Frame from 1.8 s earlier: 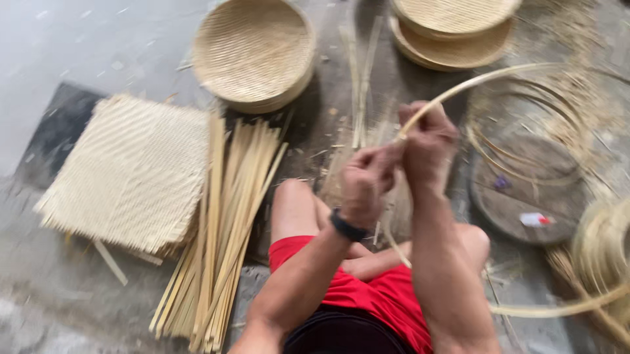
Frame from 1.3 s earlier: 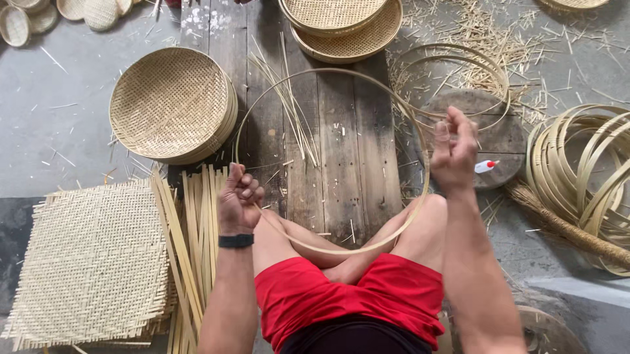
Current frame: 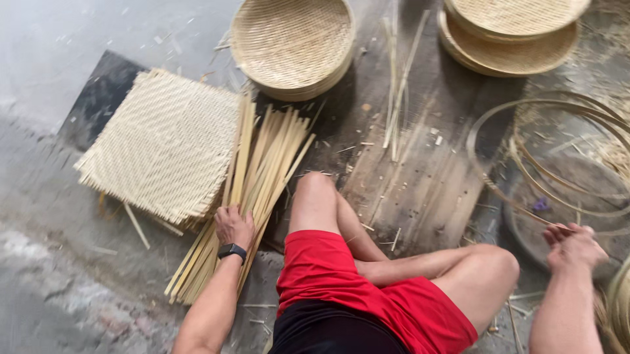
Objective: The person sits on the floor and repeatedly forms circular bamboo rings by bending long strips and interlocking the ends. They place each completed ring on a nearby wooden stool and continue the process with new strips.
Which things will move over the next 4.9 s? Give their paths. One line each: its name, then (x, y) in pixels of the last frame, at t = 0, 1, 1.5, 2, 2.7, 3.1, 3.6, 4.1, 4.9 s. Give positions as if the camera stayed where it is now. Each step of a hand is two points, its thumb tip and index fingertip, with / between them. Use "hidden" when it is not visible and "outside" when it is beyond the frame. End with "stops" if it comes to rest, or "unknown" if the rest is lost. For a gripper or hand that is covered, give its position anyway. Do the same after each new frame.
bamboo ring: (556, 167) (562, 147) stops
long flat yellow bamboo strip: hidden hidden hidden (249, 188) (270, 181) (444, 164) (431, 154) (470, 189) (447, 148)
flat brownish bamboo strip: hidden hidden hidden hidden hidden (253, 189) (242, 191) (241, 186) (223, 186)
left hand: (254, 204)/(237, 194) (240, 219)/(241, 219) (249, 222)/(236, 219) (234, 227)/(235, 227) (273, 233)/(273, 227) (255, 242)/(246, 233) (226, 238)/(223, 241) (227, 236)/(224, 236) (237, 239)/(237, 244)
right hand: (592, 205)/(574, 203) (323, 238)/(321, 235) (325, 249)/(322, 246) (329, 251)/(327, 248) (302, 272)/(299, 264) (404, 222)/(400, 223) (410, 282)/(389, 289) (461, 247)/(434, 264) (430, 254)/(412, 265)

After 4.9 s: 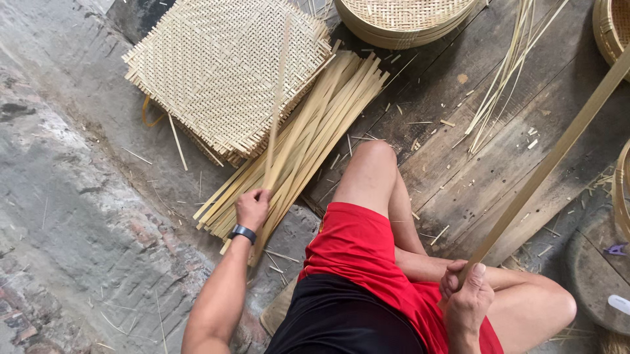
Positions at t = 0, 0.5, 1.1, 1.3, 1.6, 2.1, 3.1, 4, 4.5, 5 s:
long flat yellow bamboo strip: (551, 159) (534, 148) (526, 136) (525, 135) (520, 134) (544, 166) (596, 193) outside outside (578, 109)
flat brownish bamboo strip: (275, 126) (270, 125) (279, 111) stops
long flat yellow bamboo strip: hidden hidden hidden hidden (304, 159) (304, 88) (415, 248) (434, 263) (416, 260) (379, 202)
left hand: (272, 185)/(271, 189) (281, 192)/(271, 181) (263, 180)/(254, 168) (277, 185)/(270, 180) (280, 195)/(275, 197) (290, 174)/(293, 175) (425, 262)/(437, 250) (515, 262)/(508, 268) (497, 250)/(493, 259) (452, 156)/(453, 169)
right hand: (479, 265)/(453, 268) (470, 262)/(444, 267) (465, 263)/(440, 267) (464, 263)/(440, 268) (464, 262)/(441, 268) (457, 248)/(445, 249) (497, 242)/(492, 227) (579, 273)/(577, 261) (564, 255)/(559, 245) (503, 165)/(497, 164)

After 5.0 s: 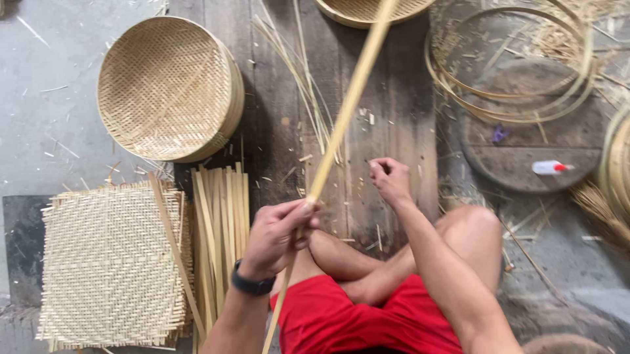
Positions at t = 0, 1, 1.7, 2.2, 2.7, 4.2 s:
long flat yellow bamboo strip: (349, 103) (301, 101) (344, 95) (429, 122) (459, 131) (468, 179)
long flat yellow bamboo strip: (282, 295) (254, 304) hidden hidden hidden hidden
thin bamboo binding sliver: hidden (334, 89) (372, 150) (378, 224) (375, 225) (384, 140)
left hand: (305, 207)/(319, 210) (266, 233)/(279, 231) (296, 226)/(306, 232) (345, 243)/(355, 243) (357, 255)/(367, 260) (352, 254)/(359, 260)
right hand: (367, 153)/(364, 153) (350, 139)/(349, 145) (390, 188)/(385, 183) (367, 247)/(366, 245) (376, 253)/(374, 255) (403, 249)/(404, 262)

